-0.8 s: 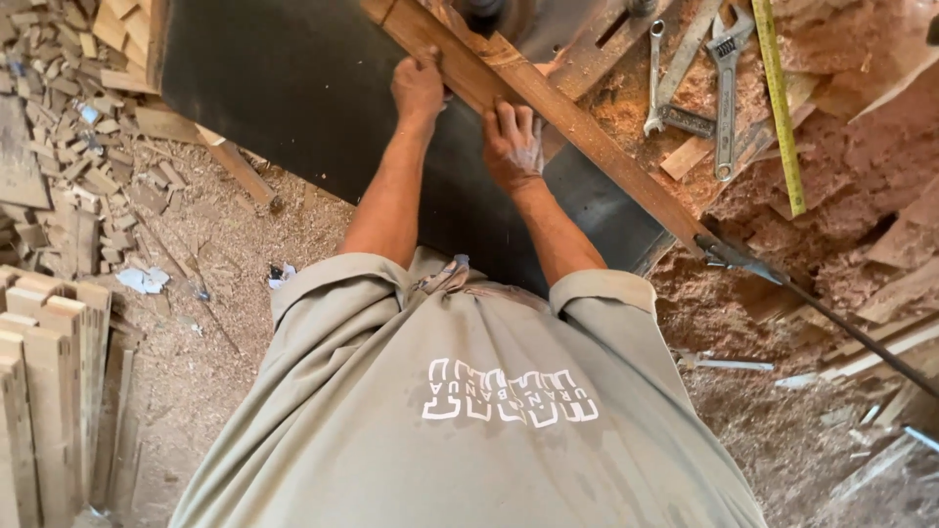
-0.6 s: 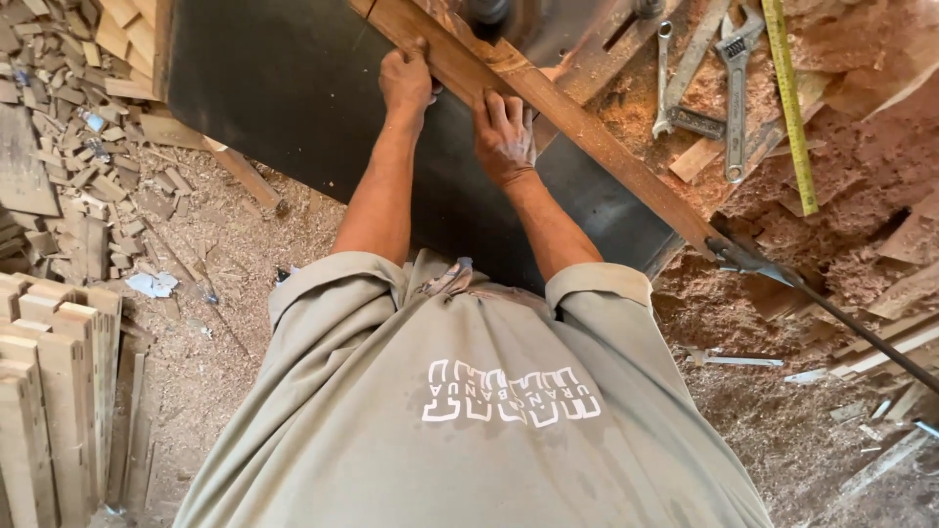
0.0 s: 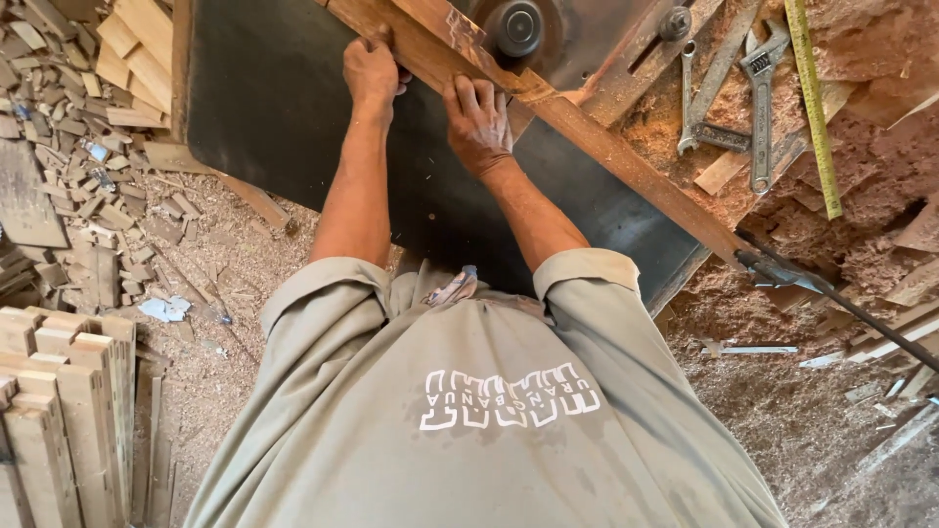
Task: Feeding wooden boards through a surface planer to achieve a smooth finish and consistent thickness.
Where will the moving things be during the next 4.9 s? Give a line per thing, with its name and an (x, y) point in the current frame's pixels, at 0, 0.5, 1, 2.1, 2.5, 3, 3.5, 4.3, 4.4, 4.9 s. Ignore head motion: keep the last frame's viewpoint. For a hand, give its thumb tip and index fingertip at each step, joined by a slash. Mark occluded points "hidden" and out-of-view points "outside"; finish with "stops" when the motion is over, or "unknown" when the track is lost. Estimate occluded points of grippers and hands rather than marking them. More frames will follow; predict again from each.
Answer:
short reddish-brown wooden board: (425, 53) (377, 17) outside (563, 293) (630, 278) (624, 222) (611, 192) (550, 153) (542, 146) (506, 125)
left hand: (380, 26)/(389, 52) outside/(329, 13) unknown
right hand: (461, 98)/(450, 79) (399, 52)/(389, 36) (273, 31)/(252, 12) (593, 352)/(628, 319) (636, 331)/(681, 316) (645, 277)/(661, 260) (639, 258)/(652, 254) (584, 213)/(594, 206) (578, 208)/(587, 200) (546, 178)/(551, 165)

